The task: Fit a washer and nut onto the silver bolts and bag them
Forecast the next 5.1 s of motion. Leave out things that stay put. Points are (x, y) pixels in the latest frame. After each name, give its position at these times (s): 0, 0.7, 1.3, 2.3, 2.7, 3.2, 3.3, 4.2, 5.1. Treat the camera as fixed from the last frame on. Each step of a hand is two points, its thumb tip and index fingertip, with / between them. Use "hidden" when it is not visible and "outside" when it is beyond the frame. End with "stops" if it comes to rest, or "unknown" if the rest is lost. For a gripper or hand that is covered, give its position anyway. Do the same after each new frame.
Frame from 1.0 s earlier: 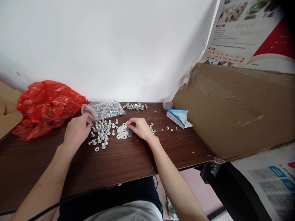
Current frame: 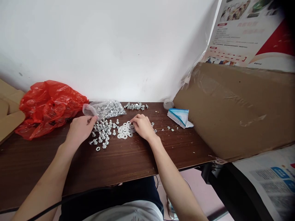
left hand: (96, 117)/(94, 122) (93, 139)/(95, 139) (93, 137)/(96, 133) (106, 130)/(104, 130) (105, 128)/(102, 129) (104, 127)/(101, 128) (103, 127)/(101, 128) (106, 124)/(106, 125) (105, 129)/(106, 132)
right hand: (134, 122)/(130, 123) (117, 126)/(117, 126) (117, 124)/(112, 122) (109, 131)/(108, 131) (110, 132)/(109, 132) (109, 133)/(108, 134) (109, 133)/(108, 134) (109, 129)/(106, 130) (108, 131)/(109, 131)

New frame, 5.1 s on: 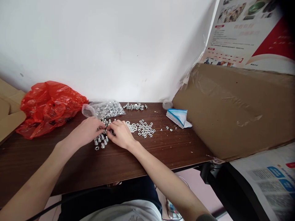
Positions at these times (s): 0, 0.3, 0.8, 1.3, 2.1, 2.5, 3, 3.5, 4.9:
left hand: (105, 129)/(105, 131) (101, 132)/(104, 123) (111, 137)/(104, 117) (113, 135)/(105, 114) (110, 138)/(105, 117) (111, 138)/(105, 116) (90, 141)/(91, 137) (93, 139)/(93, 138) (95, 136)/(96, 136)
right hand: (107, 131)/(108, 131) (119, 113)/(114, 111) (109, 109)/(104, 118) (103, 111)/(102, 123) (105, 112)/(102, 122) (104, 115)/(100, 122) stops

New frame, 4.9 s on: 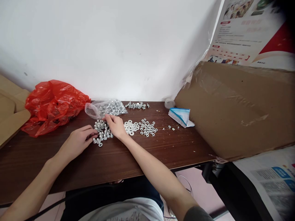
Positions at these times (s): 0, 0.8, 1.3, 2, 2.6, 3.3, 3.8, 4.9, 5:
small silver washer: (100, 145) (100, 145) (100, 145) (100, 145) (99, 145) (120, 148) (149, 128) hidden hidden
left hand: (98, 135)/(98, 135) (100, 133)/(101, 132) (98, 129)/(102, 132) (99, 129)/(101, 132) (101, 126)/(103, 127) (122, 124)/(123, 124) (121, 137)/(126, 124) (110, 137)/(98, 112) (111, 136)/(100, 111)
right hand: (106, 114)/(101, 121) (105, 115)/(102, 121) (106, 114)/(101, 120) (106, 114)/(102, 121) (102, 146)/(100, 148) (118, 150)/(114, 147) (149, 123)/(146, 132) (102, 115)/(101, 116) (101, 116)/(100, 116)

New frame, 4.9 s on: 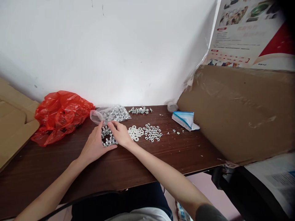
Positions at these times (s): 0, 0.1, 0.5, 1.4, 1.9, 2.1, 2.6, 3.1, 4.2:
left hand: (116, 144)/(104, 119) (116, 142)/(106, 118) (116, 140)/(109, 120) (117, 142)/(110, 122) (117, 143)/(112, 123) (117, 145)/(110, 123) (116, 145)/(110, 123) (116, 145)/(110, 123) (105, 135)/(106, 123)
right hand: (108, 122)/(107, 123) (107, 123)/(106, 123) (110, 124)/(106, 126) (112, 125)/(107, 126) (111, 126)/(107, 127) (113, 122)/(108, 127) (121, 116)/(113, 121) (115, 145)/(113, 130) (120, 138)/(117, 132)

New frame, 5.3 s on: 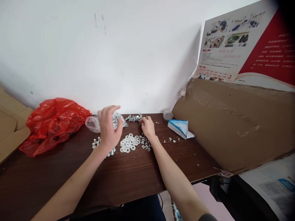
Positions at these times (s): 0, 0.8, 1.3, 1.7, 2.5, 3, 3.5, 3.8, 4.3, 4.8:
silver bolt with washer and nut: (142, 121) (124, 128) stops
left hand: (119, 117)/(122, 107) (125, 129)/(126, 126) (125, 129)/(127, 125) (125, 129)/(127, 125) (124, 129)/(126, 125) (122, 128)/(123, 124) (122, 129)/(123, 126) stops
right hand: (144, 122)/(139, 123) (126, 123)/(127, 133) (125, 125)/(127, 128) (125, 127)/(126, 123) (127, 125)/(127, 123) (124, 129)/(125, 124) (124, 127)/(125, 128) (126, 126)/(125, 124) (125, 127)/(125, 130) (123, 129)/(124, 128)

